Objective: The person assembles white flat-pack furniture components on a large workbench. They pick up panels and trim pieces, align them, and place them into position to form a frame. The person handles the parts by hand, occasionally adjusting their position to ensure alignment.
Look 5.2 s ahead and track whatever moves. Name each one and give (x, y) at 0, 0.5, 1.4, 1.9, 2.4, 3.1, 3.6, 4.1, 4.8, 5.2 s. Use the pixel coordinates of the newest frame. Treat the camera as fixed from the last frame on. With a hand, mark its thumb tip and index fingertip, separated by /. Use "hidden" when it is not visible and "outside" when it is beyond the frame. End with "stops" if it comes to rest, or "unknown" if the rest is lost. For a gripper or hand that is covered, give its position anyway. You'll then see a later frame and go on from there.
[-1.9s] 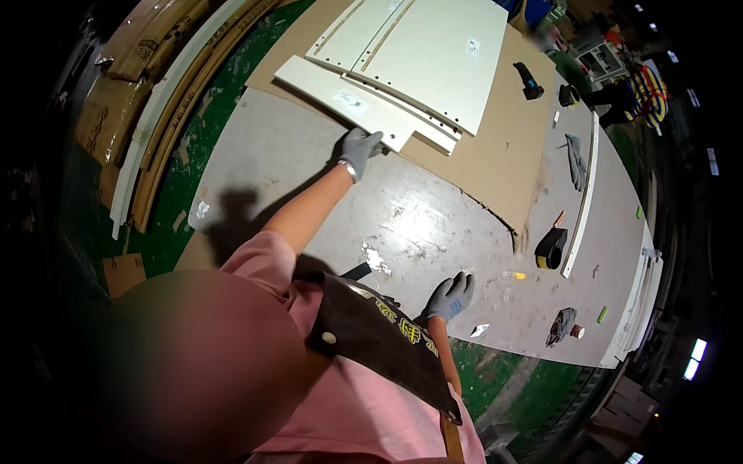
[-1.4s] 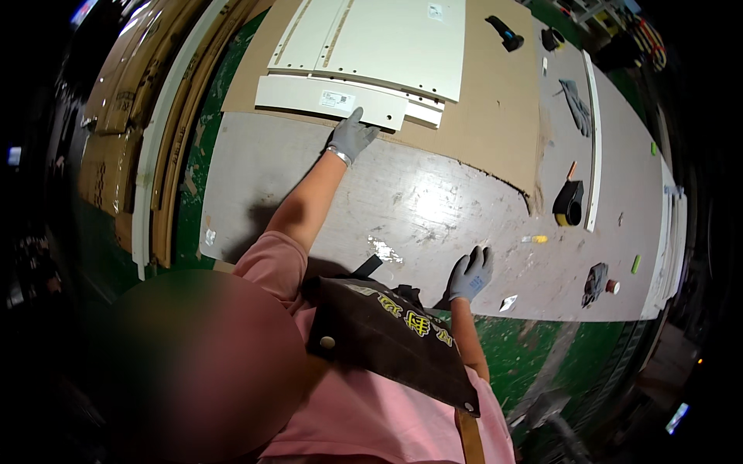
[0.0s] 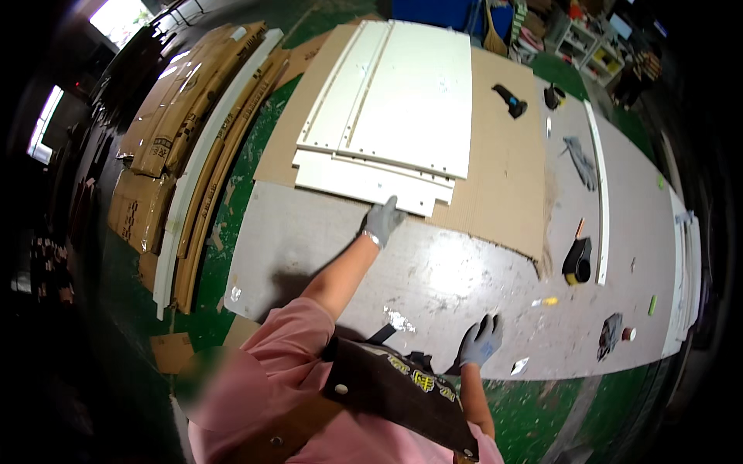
wide short white board with one hole: (365, 184) (399, 267) (399, 267) (399, 267) (399, 267) (393, 267) (369, 171) (373, 175) (367, 220) (380, 227)
large white grooved panel with label: (414, 99) (414, 99) (403, 108) (399, 105) (404, 91) (407, 115) stops
white grooved panel with corner holes: (341, 86) (341, 86) (329, 105) (331, 110) (340, 88) (333, 113) stops
left hand: (396, 198)/(396, 198) (422, 289)/(428, 299) (333, 143)/(333, 153) (335, 138)/(336, 148) (333, 142)/(335, 149) (358, 274)/(368, 243) (333, 173)/(336, 154) (332, 182)/(332, 156) (321, 180)/(318, 170) (348, 156)/(333, 151)
right hand: (479, 326)/(491, 317) (484, 323)/(495, 314) (452, 163)/(475, 150) (452, 154)/(473, 142) (449, 157)/(471, 146) (436, 305)/(439, 274) (424, 187)/(420, 170) (424, 200)/(416, 175) (419, 238)/(419, 219) (452, 184)/(462, 185)

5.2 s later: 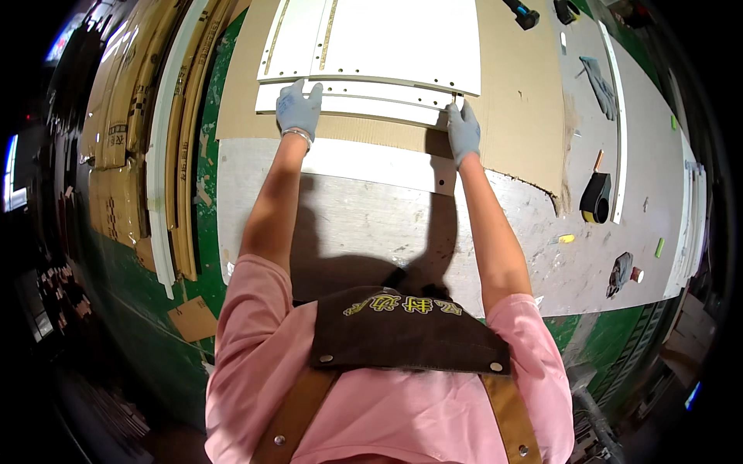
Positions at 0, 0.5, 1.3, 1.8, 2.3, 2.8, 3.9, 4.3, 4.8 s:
wide short white board with one hole: (374, 164) (374, 164) (374, 164) (374, 164) (368, 166) (370, 108) (372, 104) (371, 101) (368, 178)
large white grooved panel with label: (401, 32) (401, 32) outside (396, 18) stops
white grooved panel with corner holes: (291, 35) (291, 35) (295, 31) (298, 28) outside stops
large white panel with drilled edge: (377, 93) (377, 108) stops
left hand: (320, 86)/(301, 82) (302, 101)/(297, 102) unknown
right hand: (456, 106)/(466, 103) (448, 122)/(459, 116) (440, 111)/(451, 78) (440, 94)/(449, 64) (425, 203)/(447, 174) (438, 137)/(455, 110) (454, 220)/(466, 200) (457, 227)/(468, 210) (468, 215)/(474, 201)

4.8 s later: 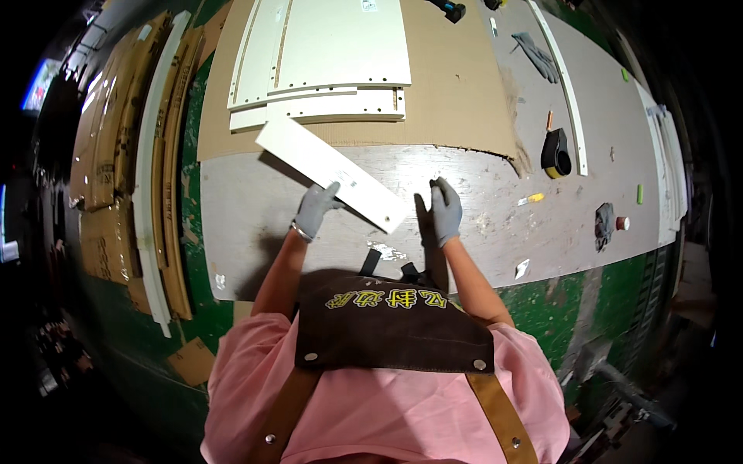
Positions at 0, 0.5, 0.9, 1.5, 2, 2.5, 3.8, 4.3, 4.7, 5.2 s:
wide short white board with one hole: (332, 173) (433, 156) (435, 137) (403, 71) (392, 56) (432, 81) (431, 72) (431, 72) (431, 72) (438, 75)
short narrow white board: hidden hidden hidden hidden hidden hidden outside outside (465, 52) (486, 91)
large white grooved panel with label: (342, 32) (358, 21) (344, 14) (337, 12) (340, 17) (328, 16) (345, 13) (343, 15) (335, 21) (338, 12)
left hand: (338, 181)/(345, 180) (364, 82)/(374, 91) (335, 63)/(352, 78) (316, 63)/(333, 74) (330, 73)/(350, 86) (304, 75)/(329, 88) (330, 91)/(356, 88) (334, 96)/(350, 95) (331, 95)/(345, 98) (318, 81)/(337, 87)
right hand: (432, 192)/(435, 179) (420, 194)/(417, 192) (431, 172)/(432, 155) (399, 91)/(409, 85) (385, 74)/(397, 68) (429, 100)/(437, 89) (404, 14)/(406, 14) outside (483, 92)/(482, 93) (417, 137)/(437, 114)

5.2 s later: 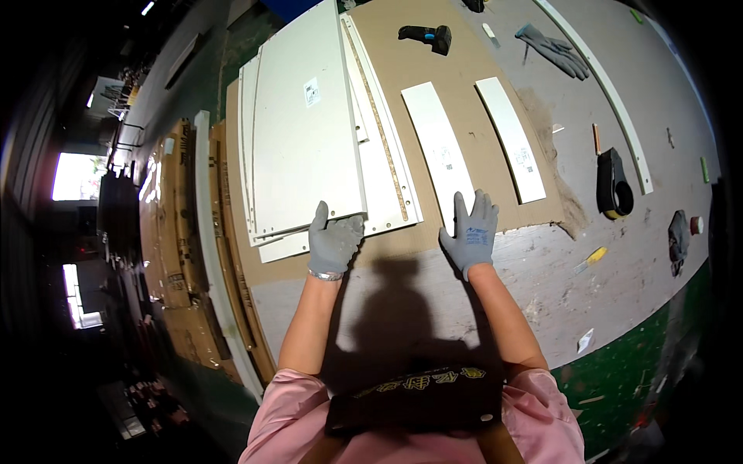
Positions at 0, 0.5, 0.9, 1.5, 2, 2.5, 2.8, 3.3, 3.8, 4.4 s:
wide short white board with one hole: (441, 157) (414, 126) (384, 133) (435, 141) (432, 148) (432, 148) (432, 148) (432, 140) (363, 143) (364, 150)
long narrow white rail with end holes: (358, 118) (358, 118) (358, 118) (358, 118) (394, 96) (424, 80) (439, 89) (449, 98) stops
left hand: (319, 204)/(343, 201) (299, 203)/(330, 213) (299, 203)/(329, 213) (306, 201)/(336, 208) (310, 204)/(341, 202) (310, 203)/(338, 196) (310, 203)/(341, 200) (307, 200)/(342, 208) (311, 199)/(343, 198) (311, 201)/(340, 195)
right hand: (447, 228)/(462, 193) (405, 198)/(424, 166) (380, 205)/(391, 172) (413, 194)/(419, 165) (358, 138)/(352, 118) (446, 153)/(439, 137) (455, 178)/(466, 154) (427, 197)/(435, 167) (365, 215)/(365, 190) (520, 178)/(531, 157)

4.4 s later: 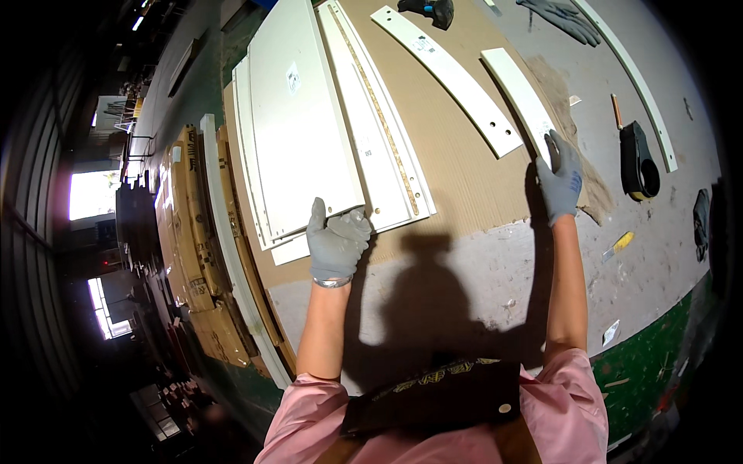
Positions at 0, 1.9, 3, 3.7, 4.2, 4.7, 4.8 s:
long narrow white rail with end holes: (450, 77) (433, 63) (466, 115) (377, 298) (276, 298) (236, 263) (231, 248)
large white grooved panel with label: (297, 110) (314, 125) stops
left hand: (315, 201)/(345, 192) (335, 215)/(339, 210) (371, 311)/(348, 301) (374, 310)/(361, 296) (335, 310)/(339, 298) (290, 268)/(291, 258) (281, 247)/(280, 236)
right hand: (538, 158)/(548, 133) (483, 127)/(489, 102) (514, 187)/(526, 160) (430, 353)/(447, 325) (384, 348)/(391, 321) (432, 328)/(436, 312) (432, 324)/(435, 311)

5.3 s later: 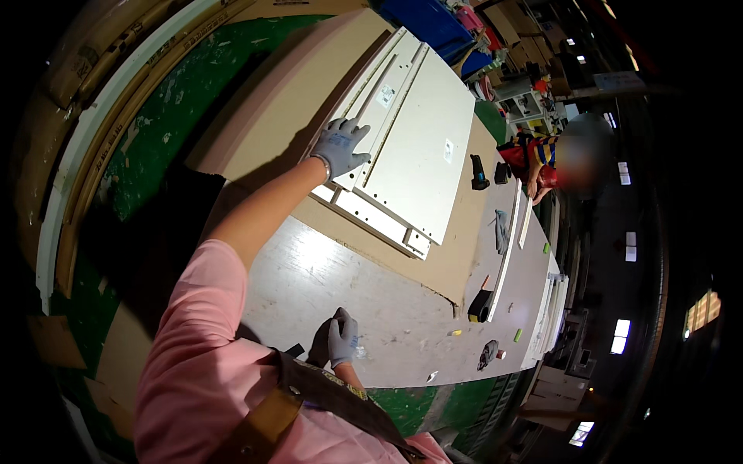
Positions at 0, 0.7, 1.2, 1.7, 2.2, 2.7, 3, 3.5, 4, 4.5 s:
large white grooved panel with label: (424, 142) (424, 142) (424, 142) (415, 157) (409, 171) (416, 147) (417, 162) (428, 161) (433, 164) (429, 169)
white grooved panel with corner holes: (355, 102) (355, 102) (347, 96) (350, 106) (341, 118) (353, 96) (355, 102) (384, 104) (385, 101) (370, 105)
left hand: (365, 158)/(363, 128) (342, 188)/(361, 158) (315, 131)/(303, 120) (315, 142)/(306, 126) (306, 153)/(300, 138) (306, 147)/(299, 134) (313, 149)/(308, 129) (332, 200)/(354, 170) (330, 195)/(352, 164) (287, 303)/(292, 281)
right hand: (335, 321)/(341, 310) (342, 323)/(353, 310) (439, 240)/(450, 238) (428, 218)/(427, 222) (426, 231)/(428, 229) (427, 229)/(428, 226) (426, 228)/(428, 224) (399, 256)/(424, 224) (411, 245)/(423, 224) (377, 323)/(390, 313)

